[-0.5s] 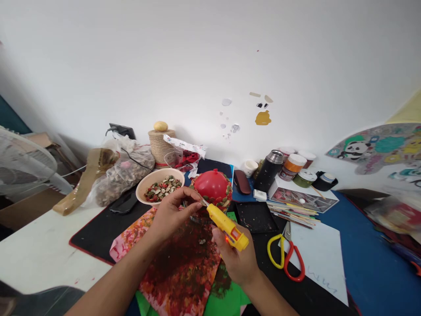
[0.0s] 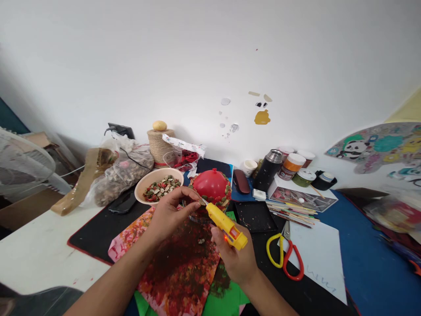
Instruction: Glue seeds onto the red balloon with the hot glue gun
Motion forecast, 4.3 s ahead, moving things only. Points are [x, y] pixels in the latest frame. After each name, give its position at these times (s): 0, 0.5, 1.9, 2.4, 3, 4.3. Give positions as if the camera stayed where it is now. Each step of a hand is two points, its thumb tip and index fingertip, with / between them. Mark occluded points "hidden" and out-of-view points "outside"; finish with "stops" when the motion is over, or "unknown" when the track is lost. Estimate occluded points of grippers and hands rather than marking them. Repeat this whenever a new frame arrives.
yellow hot glue gun: [226, 226] [226, 227] [225, 226] [224, 226] [221, 229] [243, 216]
small seed: [200, 202] [199, 200] [199, 199] [197, 198] [162, 175] hidden
left hand: [202, 202]/[197, 200] [201, 201]/[195, 199] [197, 200]/[194, 199] [196, 199]/[193, 198] [164, 176]/[158, 176] [187, 189]/[189, 190]
right hand: [213, 226]/[213, 243] [212, 226]/[213, 243] [213, 225]/[214, 242] [212, 226]/[214, 245] [208, 229]/[214, 248] [227, 217]/[221, 229]

